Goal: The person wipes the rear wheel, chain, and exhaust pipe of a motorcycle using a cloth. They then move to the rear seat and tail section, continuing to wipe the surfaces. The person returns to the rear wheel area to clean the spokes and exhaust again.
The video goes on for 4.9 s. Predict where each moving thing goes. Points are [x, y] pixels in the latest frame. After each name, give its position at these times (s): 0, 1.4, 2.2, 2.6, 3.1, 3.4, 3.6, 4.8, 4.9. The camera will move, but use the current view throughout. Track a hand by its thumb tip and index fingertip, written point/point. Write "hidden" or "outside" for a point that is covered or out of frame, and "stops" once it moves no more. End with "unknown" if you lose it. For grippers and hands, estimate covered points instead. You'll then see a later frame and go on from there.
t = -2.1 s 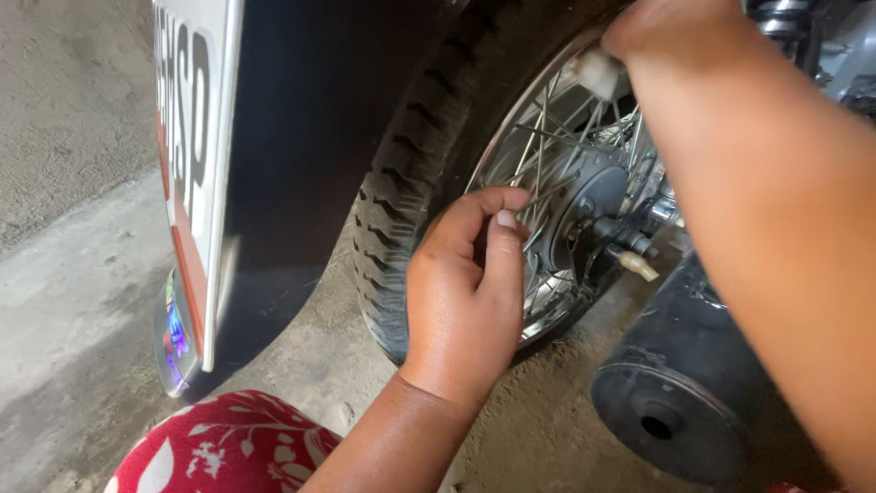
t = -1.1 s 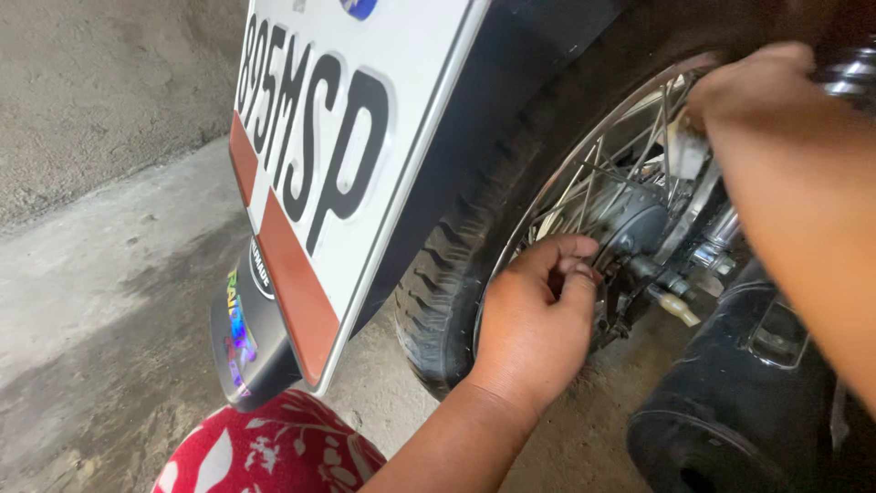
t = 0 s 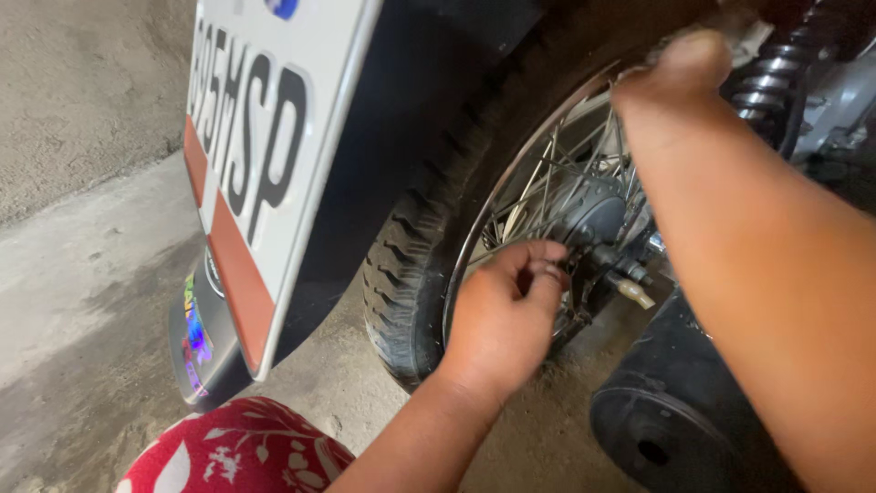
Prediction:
dirty white cloth: [739, 37] [765, 250] [762, 239] [751, 244] [777, 249] [761, 246] [759, 250] [741, 246] [758, 240]
left hand: [552, 268]/[560, 252] [739, 374]/[703, 300] [730, 373]/[719, 307] [728, 370]/[721, 305] [722, 372]/[714, 319] [730, 369]/[722, 316] [728, 373]/[720, 319] stops
right hand: [698, 2]/[699, 7] [827, 258]/[793, 272] [768, 251]/[766, 235] [766, 259]/[749, 238] [792, 280]/[769, 245] [779, 261]/[752, 235] [774, 269]/[737, 246] [752, 299]/[749, 264] [771, 274]/[763, 258]

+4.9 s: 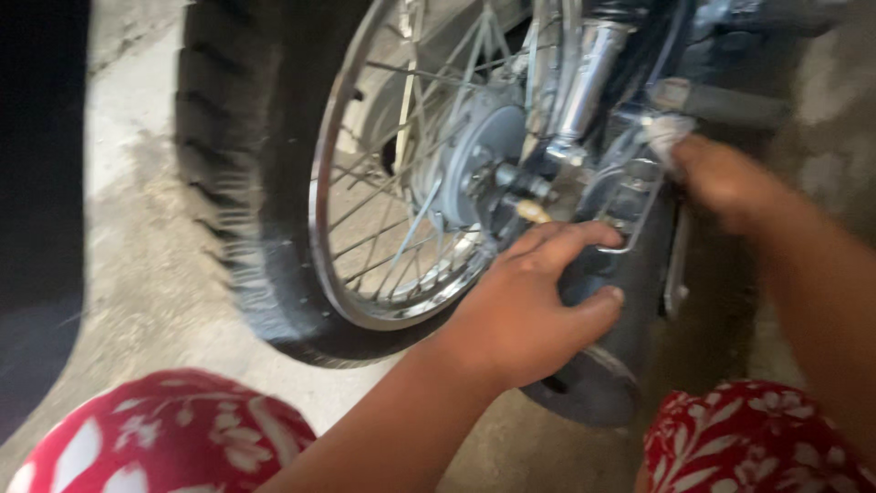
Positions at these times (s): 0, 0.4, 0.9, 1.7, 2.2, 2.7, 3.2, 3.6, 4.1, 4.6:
dirty white cloth: [667, 136] [666, 168] [681, 166] [699, 236] [651, 234] [530, 249] [676, 326] [517, 390] [683, 293] [671, 233]
left hand: [614, 303]/[611, 240] [617, 295]/[607, 212] [616, 296]/[579, 217] [610, 298]/[580, 218] [544, 231]/[563, 228] [505, 194]/[546, 215] [573, 244]/[570, 237] [594, 266]/[565, 245] [594, 266]/[579, 253] [598, 272]/[578, 255]
right hand: [679, 170]/[673, 154] [680, 208]/[676, 198] [679, 176]/[660, 170] [690, 244]/[658, 243] [647, 257]/[649, 225] [553, 272]/[562, 279] [644, 416]/[643, 344] [610, 338]/[565, 313] [681, 301]/[635, 304] [676, 248]/[655, 237]

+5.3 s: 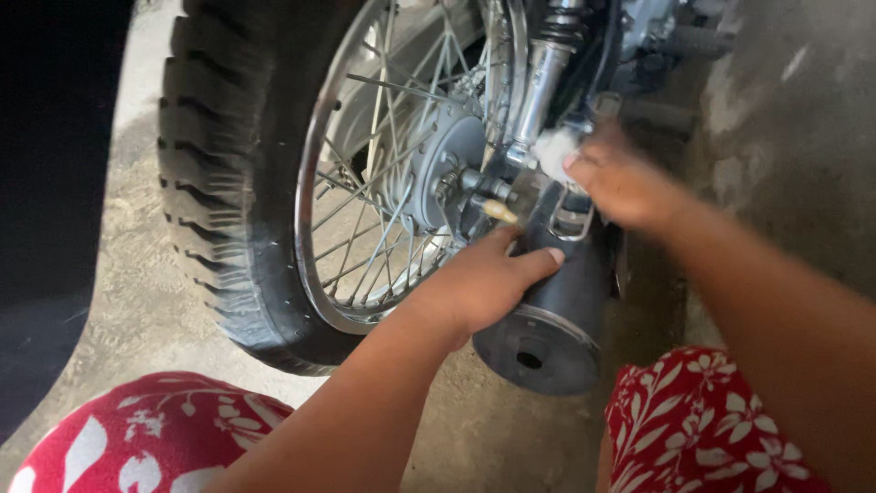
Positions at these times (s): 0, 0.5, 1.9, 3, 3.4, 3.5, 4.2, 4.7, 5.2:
dirty white cloth: [557, 153] [571, 147] [579, 181] [552, 188] [534, 205] [528, 217] [510, 227] [486, 258] [527, 199]
left hand: [561, 254]/[536, 233] [528, 221]/[506, 203] [567, 206]/[564, 205] [498, 230]/[555, 202] [476, 256]/[545, 215] [490, 266]/[541, 231] [505, 238]/[534, 252] [490, 259]/[503, 274] [527, 217]/[548, 235]
right hand: [565, 163]/[559, 171] [587, 157]/[587, 166] [644, 160]/[611, 163] [632, 167]/[610, 168] [634, 169]/[613, 170] [634, 170]/[614, 171] [636, 167]/[616, 173] [630, 167]/[607, 175] [627, 165]/[604, 175]

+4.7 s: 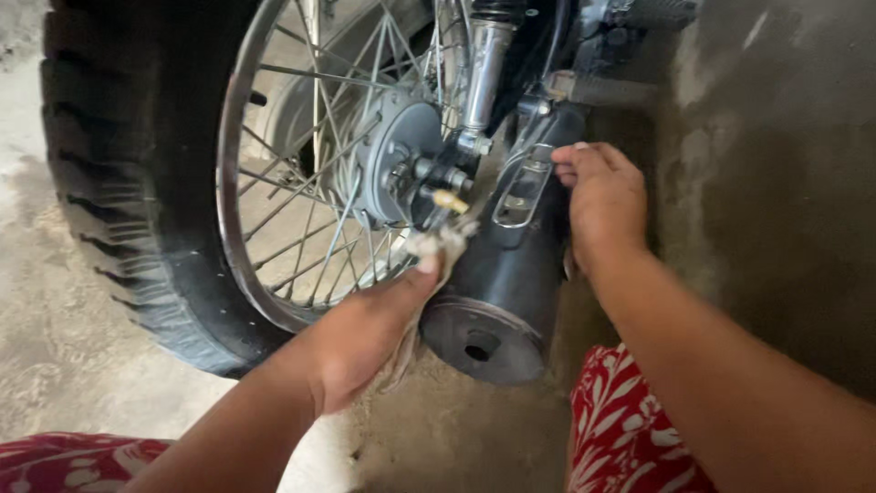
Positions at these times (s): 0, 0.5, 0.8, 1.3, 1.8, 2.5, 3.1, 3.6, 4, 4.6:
dirty white cloth: [435, 253] [480, 189] [455, 239] [462, 229] [476, 212] [426, 188] [424, 201] [454, 185] [442, 195] [424, 218]
left hand: [435, 254]/[457, 267] [478, 208]/[505, 223] [447, 232]/[487, 254] [476, 279]/[479, 234] [503, 253]/[499, 224] [441, 184]/[437, 149] [437, 164]/[430, 163] [455, 165]/[449, 154] [453, 151]/[449, 148] [434, 167]/[421, 173]

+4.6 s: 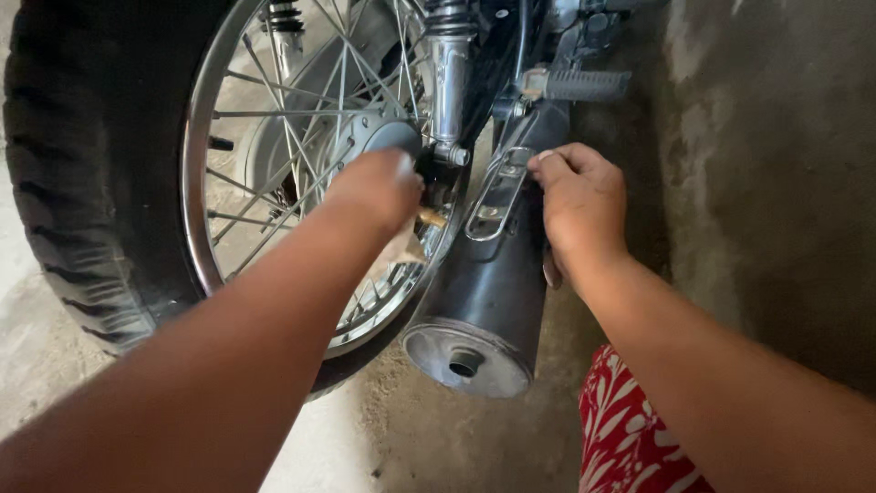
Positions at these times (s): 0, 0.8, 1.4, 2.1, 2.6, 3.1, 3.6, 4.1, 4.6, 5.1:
dirty white cloth: [404, 236] [462, 71] [462, 66] [521, 110] [592, 161] [558, 116] [563, 117] [510, 49] hidden hidden
left hand: [407, 184]/[396, 191] [445, 39]/[418, 21] [468, 68]/[430, 61] [547, 178]/[528, 101] [516, 199]/[509, 145] [516, 221]/[508, 184] [521, 217]/[506, 184] [520, 213]/[505, 177] [524, 229]/[504, 187] [521, 220]/[506, 187]
right hand: [541, 159]/[530, 168] [539, 157]/[533, 163] [535, 160]/[528, 172] [565, 136]/[532, 131] [640, 137]/[618, 131] [572, 126]/[557, 131] [567, 123]/[553, 130] [524, 62]/[527, 40] [482, 98]/[479, 83] [475, 108]/[468, 93]

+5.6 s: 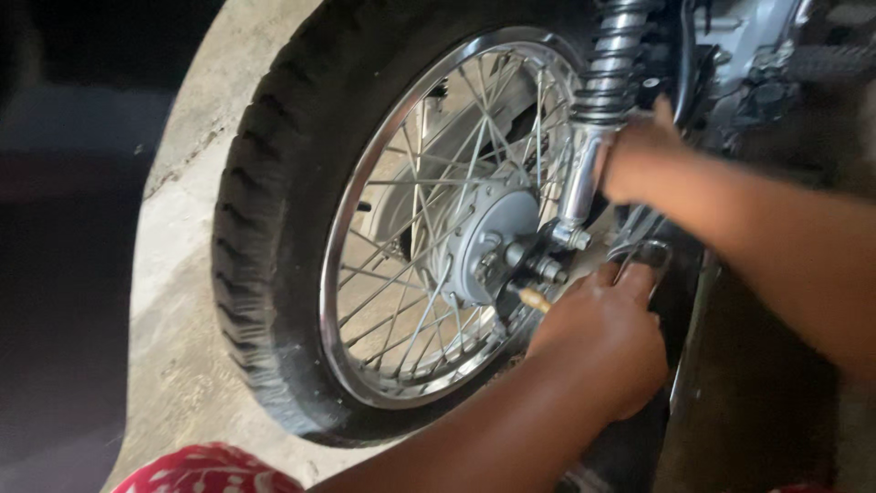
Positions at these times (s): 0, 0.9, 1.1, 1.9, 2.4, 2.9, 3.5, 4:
dirty white cloth: hidden hidden hidden [695, 44] [645, 75] [644, 61] [632, 92] [636, 94]
left hand: [656, 326]/[640, 280] [647, 331]/[638, 286] [641, 345]/[638, 289] [656, 329]/[637, 301] [666, 332]/[650, 285] [662, 327]/[647, 285] stops
right hand: [616, 158]/[607, 130] [622, 138]/[625, 132] [613, 151]/[615, 147] [713, 65]/[699, 60] [647, 87]/[643, 76] [645, 83]/[639, 72] [647, 102]/[641, 90] [648, 102]/[643, 95]

